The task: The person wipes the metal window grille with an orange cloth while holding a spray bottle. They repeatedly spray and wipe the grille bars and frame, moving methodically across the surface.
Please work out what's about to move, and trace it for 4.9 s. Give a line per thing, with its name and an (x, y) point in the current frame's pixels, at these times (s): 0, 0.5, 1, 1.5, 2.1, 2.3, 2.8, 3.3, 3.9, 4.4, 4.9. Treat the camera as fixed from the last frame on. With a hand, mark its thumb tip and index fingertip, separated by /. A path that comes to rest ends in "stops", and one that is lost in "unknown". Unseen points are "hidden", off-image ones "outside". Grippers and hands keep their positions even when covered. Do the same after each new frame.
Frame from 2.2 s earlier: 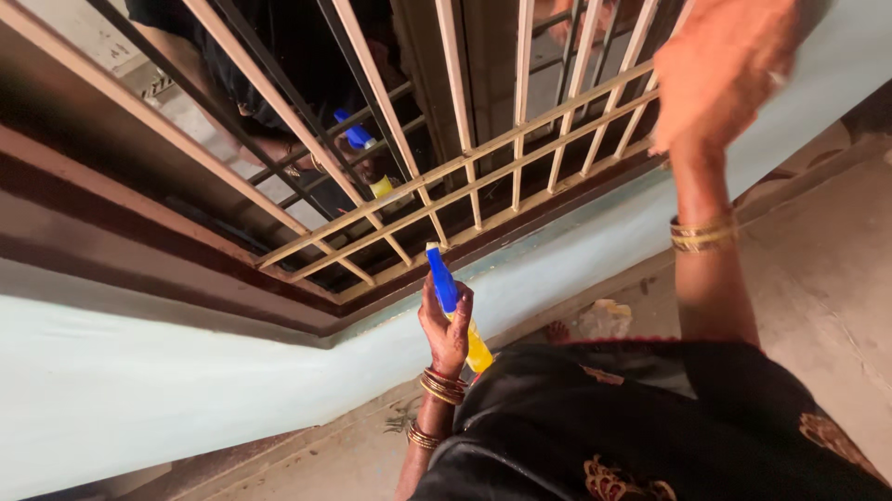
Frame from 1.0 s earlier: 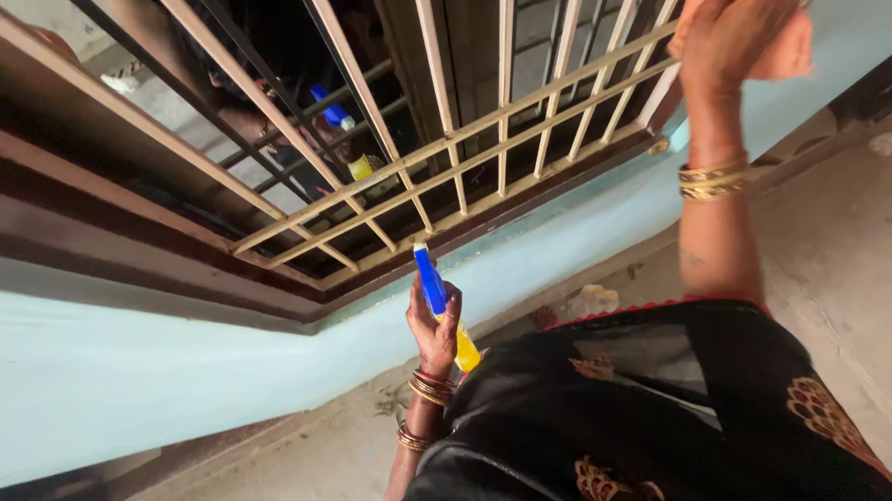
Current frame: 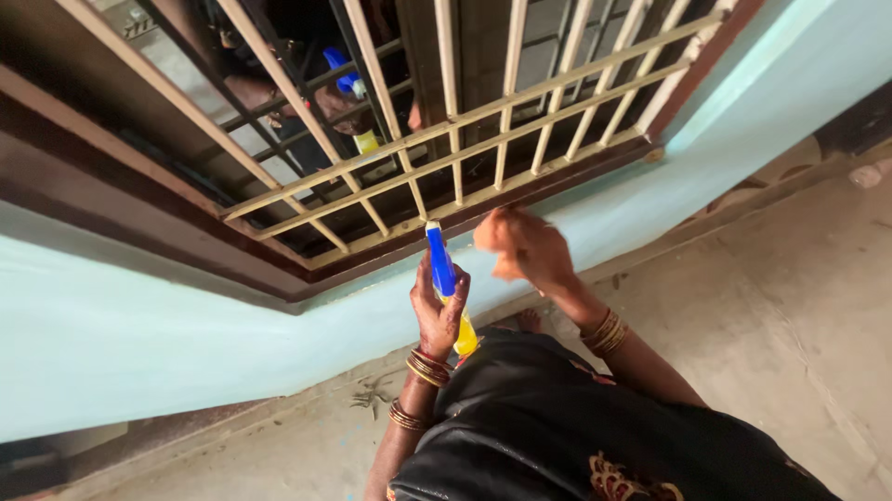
spray bottle with blue nozzle and yellow liquid: (449, 289) (433, 298) (427, 296) (424, 299) (407, 312) (406, 318) (377, 351) (373, 355) (388, 344) (382, 356) (384, 358)
orange cloth: (502, 239) (581, 157) (541, 189) (464, 227) (519, 201) (481, 230) (381, 269) (363, 273) (375, 247) (335, 213) (240, 172)
left hand: (466, 277)/(442, 245) (448, 282)/(420, 251) (443, 280)/(412, 252) (439, 281)/(408, 255) (419, 293)/(388, 269) (419, 298)/(388, 276) (386, 335)/(351, 312) (379, 334)/(342, 318) (395, 327)/(358, 305) (389, 337)/(351, 321) (392, 340)/(356, 320)
right hand: (508, 231)/(500, 228) (558, 154)/(580, 126) (544, 190)/(547, 160) (469, 229)/(456, 216) (513, 213)/(520, 189) (476, 242)/(474, 223) (389, 291)/(371, 269) (355, 280)/(341, 252) (368, 244)/(368, 216) (336, 246)/(320, 236) (235, 223)/(210, 198)

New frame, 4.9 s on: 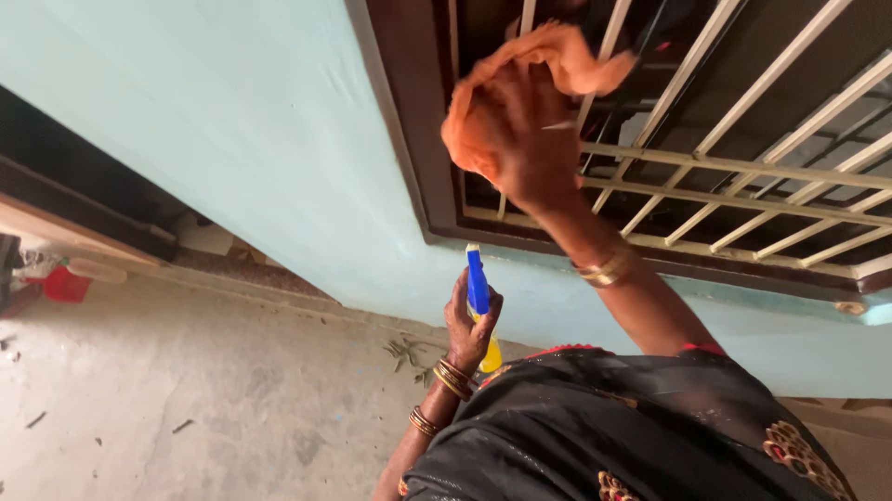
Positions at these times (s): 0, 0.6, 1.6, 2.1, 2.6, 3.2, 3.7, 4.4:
spray bottle with blue nozzle and yellow liquid: (481, 309) (484, 299) (521, 287) (522, 298) (529, 298) (545, 279) (557, 280) (570, 288)
orange cloth: (519, 90) (513, 173) (582, 172) (770, 108) (680, 206) (833, 124) (696, 231) (782, 209)
left hand: (497, 299)/(477, 265) (501, 288)/(482, 254) (543, 281)/(526, 244) (544, 294)/(529, 254) (553, 294)/(539, 255) (571, 276)/(560, 233) (583, 278)/(575, 241) (595, 287)/(585, 249)
right hand: (483, 126)/(483, 96) (493, 178)/(491, 153) (581, 164)/(592, 130) (700, 115)/(748, 82) (680, 187)/(686, 178) (804, 138)/(838, 99) (675, 235)/(697, 224) (760, 199)/(797, 185)

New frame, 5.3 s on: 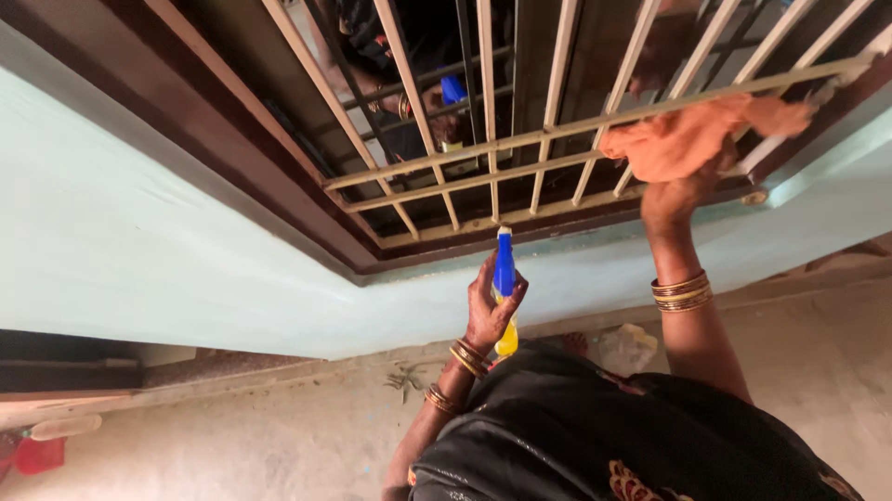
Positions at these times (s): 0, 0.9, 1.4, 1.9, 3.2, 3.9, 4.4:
spray bottle with blue nozzle and yellow liquid: (505, 292) (510, 299) (489, 305) (479, 299) (397, 325) (391, 323) (411, 315)
orange cloth: (686, 139) (568, 167) (527, 205) (510, 216) (417, 209) (411, 233) (445, 175)
left hand: (524, 286)/(507, 250) (530, 290)/(513, 256) (507, 296)/(486, 263) (497, 289)/(476, 258) (408, 306)/(394, 275) (403, 304)/(388, 273) (425, 296)/(408, 267)
right hand: (659, 146)/(690, 115) (563, 171)/(576, 145) (525, 215)/(529, 191) (500, 229)/(499, 213) (430, 217)/(428, 199) (419, 251)/(412, 241) (460, 187)/(455, 172)

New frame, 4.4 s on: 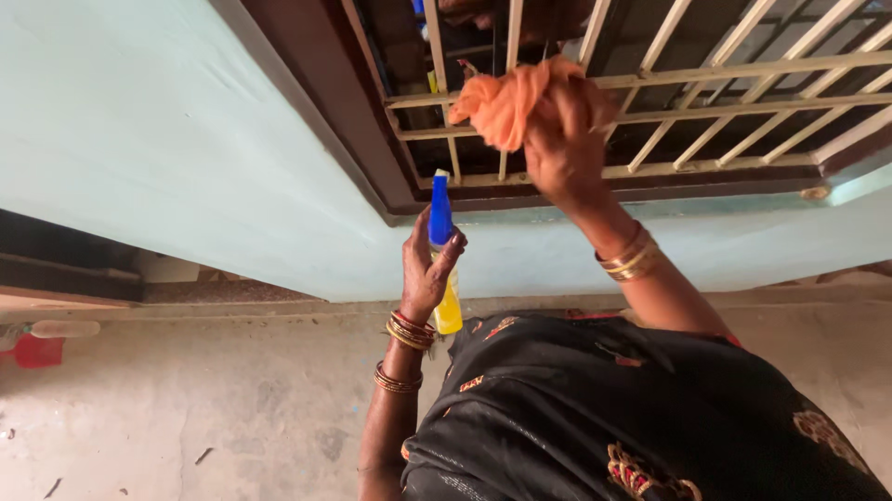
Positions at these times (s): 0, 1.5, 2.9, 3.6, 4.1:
spray bottle with blue nozzle and yellow liquid: (443, 253) (482, 248) (506, 241) (515, 249) (514, 247)
orange cloth: (513, 103) (561, 156) (677, 99) (590, 185) (637, 116)
left hand: (463, 234)/(445, 204) (502, 229)/(492, 199) (528, 229)/(519, 196) (537, 235)/(531, 209) (537, 228)/(524, 203)
right hand: (525, 120)/(524, 101) (558, 169)/(559, 149) (687, 107)/(695, 93) (599, 198)/(600, 188) (643, 110)/(652, 86)

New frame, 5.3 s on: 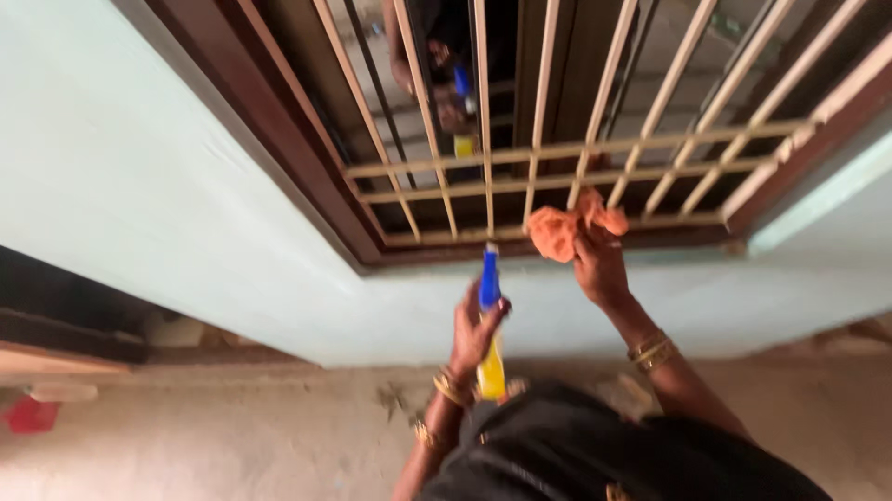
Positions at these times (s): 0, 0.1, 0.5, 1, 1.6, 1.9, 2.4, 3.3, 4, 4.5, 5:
spray bottle with blue nozzle and yellow liquid: (489, 319) (489, 314) (501, 316) (500, 317) (500, 324) (502, 315) (514, 319) (509, 332) (503, 322) stops
orange cloth: (569, 227) (570, 227) (603, 193) (571, 225) (629, 187) (597, 223) (703, 168) (711, 171) (658, 225) (815, 147) (698, 225)
left hand: (505, 299)/(496, 273) (506, 297)/(495, 270) (518, 298)/(508, 269) (516, 299)/(505, 269) (519, 307)/(503, 275) (522, 298)/(509, 269) (534, 305)/(521, 276) (528, 321)/(511, 289) (525, 306)/(504, 271) (523, 314)/(506, 282) (522, 314)/(504, 284)
right hand: (578, 244)/(572, 218) (576, 253)/(575, 239) (586, 199)/(594, 182) (580, 256)/(570, 244) (617, 204)/(624, 193) (591, 249)/(600, 246) (670, 187)/(680, 164) (709, 192)/(719, 157) (633, 242)/(640, 219) (767, 173)/(783, 143) (677, 248)/(682, 227)

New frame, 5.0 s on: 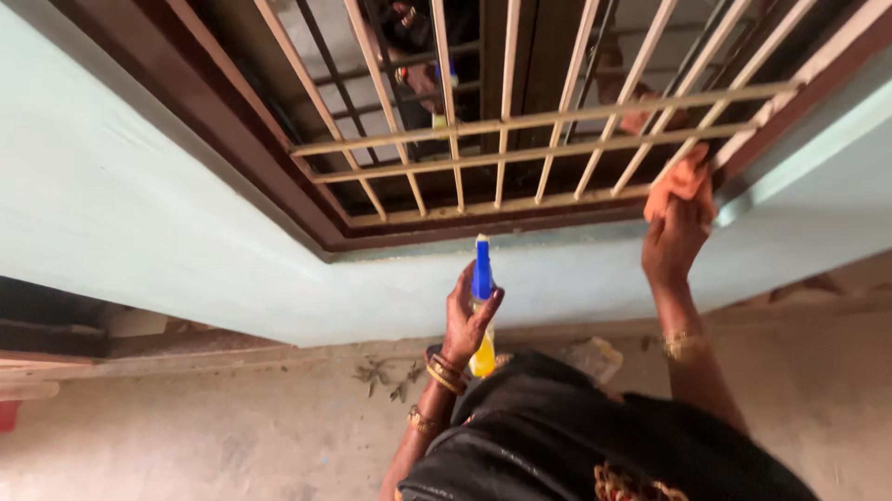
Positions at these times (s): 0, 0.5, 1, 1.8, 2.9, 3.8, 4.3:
spray bottle with blue nozzle and yellow liquid: (482, 305) (481, 302) (479, 309) (465, 303) (436, 308) (429, 316) (418, 318)
orange cloth: (682, 186) (605, 130) (563, 217) (519, 201) (463, 196) (439, 224) (373, 164)
left hand: (503, 291)/(483, 259) (502, 289)/(481, 255) (497, 295)/(476, 262) (484, 285)/(458, 253) (451, 288)/(429, 261) (442, 298)/(420, 270) (432, 299)/(407, 272)
right hand: (659, 212)/(665, 190) (579, 142)/(584, 128) (548, 245)/(547, 234) (519, 228)/(512, 216) (477, 226)/(467, 209) (445, 246)/(434, 235) (378, 196)/(370, 180)

